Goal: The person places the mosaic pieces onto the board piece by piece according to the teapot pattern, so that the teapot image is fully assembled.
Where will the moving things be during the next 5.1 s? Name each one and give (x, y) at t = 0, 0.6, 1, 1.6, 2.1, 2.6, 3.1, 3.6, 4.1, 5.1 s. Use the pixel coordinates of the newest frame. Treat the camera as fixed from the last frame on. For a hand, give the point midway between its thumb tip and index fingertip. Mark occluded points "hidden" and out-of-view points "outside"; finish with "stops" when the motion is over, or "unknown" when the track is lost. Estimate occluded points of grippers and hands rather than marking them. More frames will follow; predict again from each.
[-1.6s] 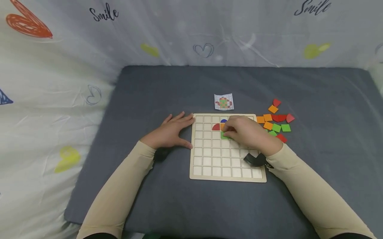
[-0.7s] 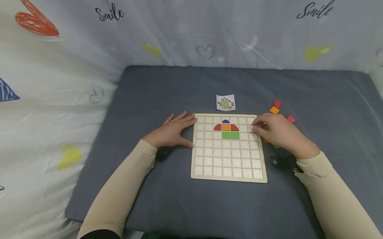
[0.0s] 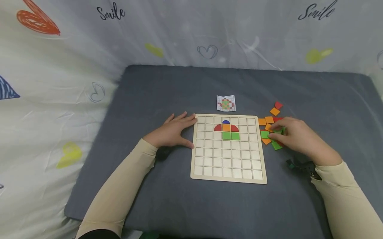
green square tile: (264, 134) (265, 135) (264, 134) (248, 132) (230, 133) (214, 134) (217, 135) stops
right hand: (267, 133) (265, 135) (265, 134) (251, 133) (231, 133) (216, 134) (219, 135) (218, 136) (219, 136) (259, 125)

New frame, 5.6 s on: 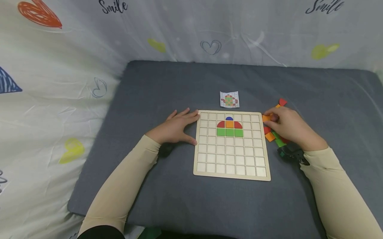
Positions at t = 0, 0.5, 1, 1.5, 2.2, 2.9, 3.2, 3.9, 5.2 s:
orange square tile: (266, 119) (267, 119) (256, 125) (243, 136) (238, 142) stops
right hand: (263, 120) (264, 121) (255, 128) (244, 137) (238, 142) (239, 144) (242, 143) (267, 138) (276, 136)

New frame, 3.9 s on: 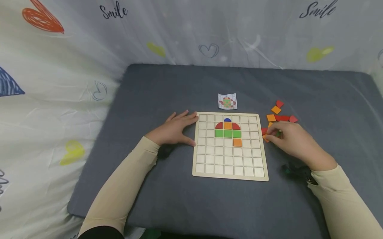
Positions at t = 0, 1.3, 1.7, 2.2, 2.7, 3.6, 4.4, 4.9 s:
green square tile: hidden (274, 135) (273, 135) (269, 132) (244, 133) (227, 141) stops
right hand: (265, 138) (273, 136) (272, 136) (267, 134) (244, 134) (226, 142) (229, 142) (251, 128)

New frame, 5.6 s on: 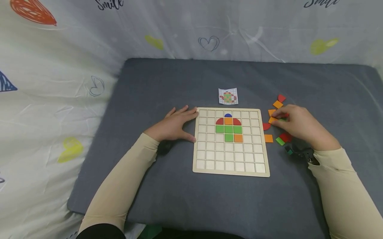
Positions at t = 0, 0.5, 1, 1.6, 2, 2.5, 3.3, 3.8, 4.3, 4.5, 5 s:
orange square tile: (272, 120) (272, 120) (271, 119) (244, 122) (229, 129) (219, 136) stops
right hand: (270, 120) (270, 120) (271, 119) (244, 125) (229, 131) (219, 136) (218, 138) (227, 138) (252, 142) (260, 144) (275, 142)

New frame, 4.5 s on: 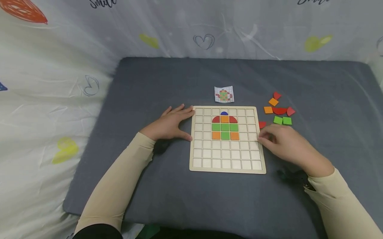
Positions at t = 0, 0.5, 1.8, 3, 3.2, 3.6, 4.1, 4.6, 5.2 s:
green square tile: hidden (274, 137) (272, 131) (235, 139) (235, 144) stops
right hand: (256, 141) (271, 139) (267, 134) (235, 141) (234, 145) (233, 146) (233, 145) (233, 146) (246, 128)

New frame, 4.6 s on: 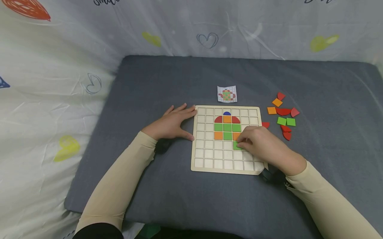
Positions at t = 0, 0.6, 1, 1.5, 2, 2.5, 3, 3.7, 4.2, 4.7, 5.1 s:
orange square tile: (272, 110) (272, 110) (271, 111) (270, 112) (269, 116) (264, 122) (246, 132) (229, 145) stops
right hand: (235, 146) (249, 129) (265, 118) (267, 113) (268, 117) (262, 124) (246, 134) (228, 146) (226, 149) (239, 137) (264, 125)

